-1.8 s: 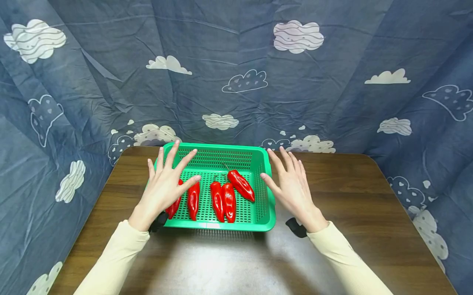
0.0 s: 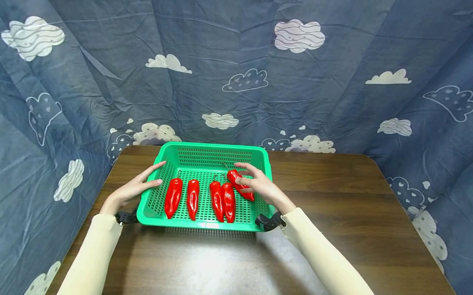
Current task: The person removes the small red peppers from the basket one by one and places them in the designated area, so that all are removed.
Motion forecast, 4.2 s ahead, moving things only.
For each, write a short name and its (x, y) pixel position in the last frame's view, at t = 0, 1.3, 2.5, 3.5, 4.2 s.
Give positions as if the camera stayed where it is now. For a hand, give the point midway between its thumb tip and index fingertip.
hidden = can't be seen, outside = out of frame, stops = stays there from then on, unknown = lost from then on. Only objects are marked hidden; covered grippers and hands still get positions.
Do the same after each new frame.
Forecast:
small red pepper: (228, 202) (229, 202) (232, 191) (250, 181) (269, 178)
right hand: (242, 172) (232, 186) (234, 178) (254, 166) (276, 165)

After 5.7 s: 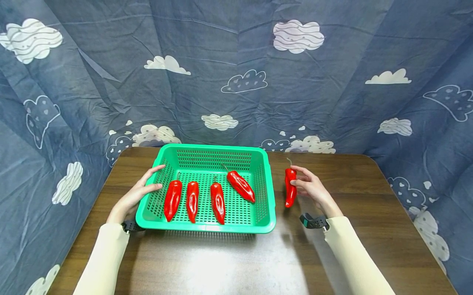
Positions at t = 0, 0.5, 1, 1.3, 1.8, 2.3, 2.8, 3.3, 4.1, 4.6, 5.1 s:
right hand: (297, 174) (296, 177) (292, 179) (291, 180) (289, 180) (288, 180) (295, 177) (296, 170) (271, 162) (260, 161) (252, 161)

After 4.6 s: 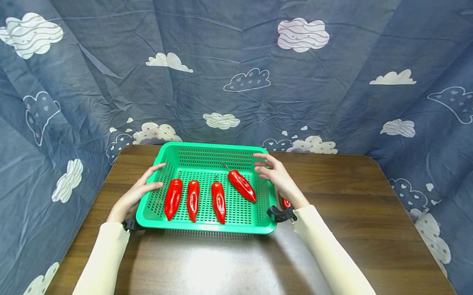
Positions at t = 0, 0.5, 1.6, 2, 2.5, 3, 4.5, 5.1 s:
small red pepper: (242, 186) (242, 186) (242, 186) (241, 188) (237, 193) (236, 195) (237, 185) (241, 179)
right hand: (262, 161) (253, 161) (243, 172) (242, 176) (239, 181) (237, 184) (240, 175) (246, 171)

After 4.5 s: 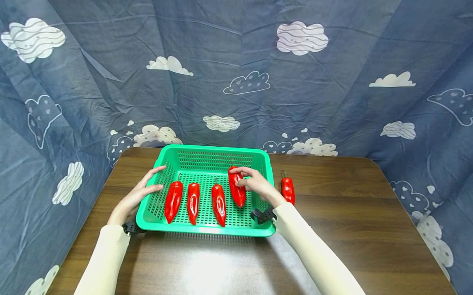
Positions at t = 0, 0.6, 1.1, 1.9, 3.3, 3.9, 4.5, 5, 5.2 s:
small red pepper: (237, 187) (242, 182) (253, 180) (272, 180) (300, 184) (305, 188) (305, 192) (304, 195) (303, 196)
right hand: (240, 178) (245, 173) (257, 170) (276, 169) (304, 173) (310, 178) (311, 182) (309, 185) (308, 186)

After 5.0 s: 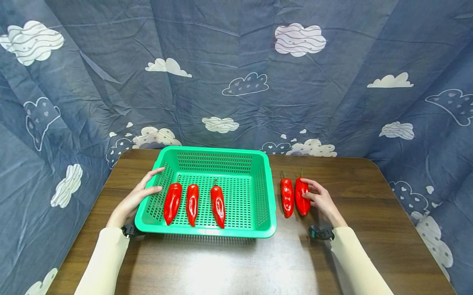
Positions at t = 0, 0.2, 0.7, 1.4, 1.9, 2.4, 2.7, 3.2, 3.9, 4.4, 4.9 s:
right hand: (308, 186) (307, 186) (309, 186) (312, 177) (302, 171) (291, 166) (285, 166) (275, 165) (256, 167) (244, 172) (235, 177)

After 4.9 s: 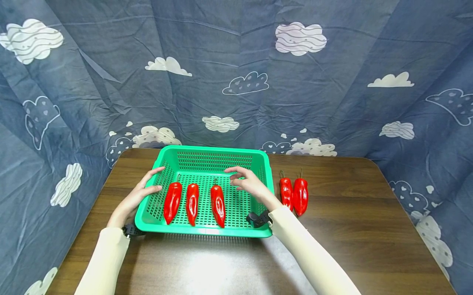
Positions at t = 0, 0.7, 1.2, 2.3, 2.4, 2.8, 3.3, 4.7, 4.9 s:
small red pepper: (217, 206) (217, 206) (218, 206) (220, 204) (219, 202) (219, 197) (224, 192) (251, 185) (256, 184)
right hand: (235, 177) (225, 187) (221, 193) (222, 194) (223, 193) (223, 188) (228, 183) (256, 174) (261, 173)

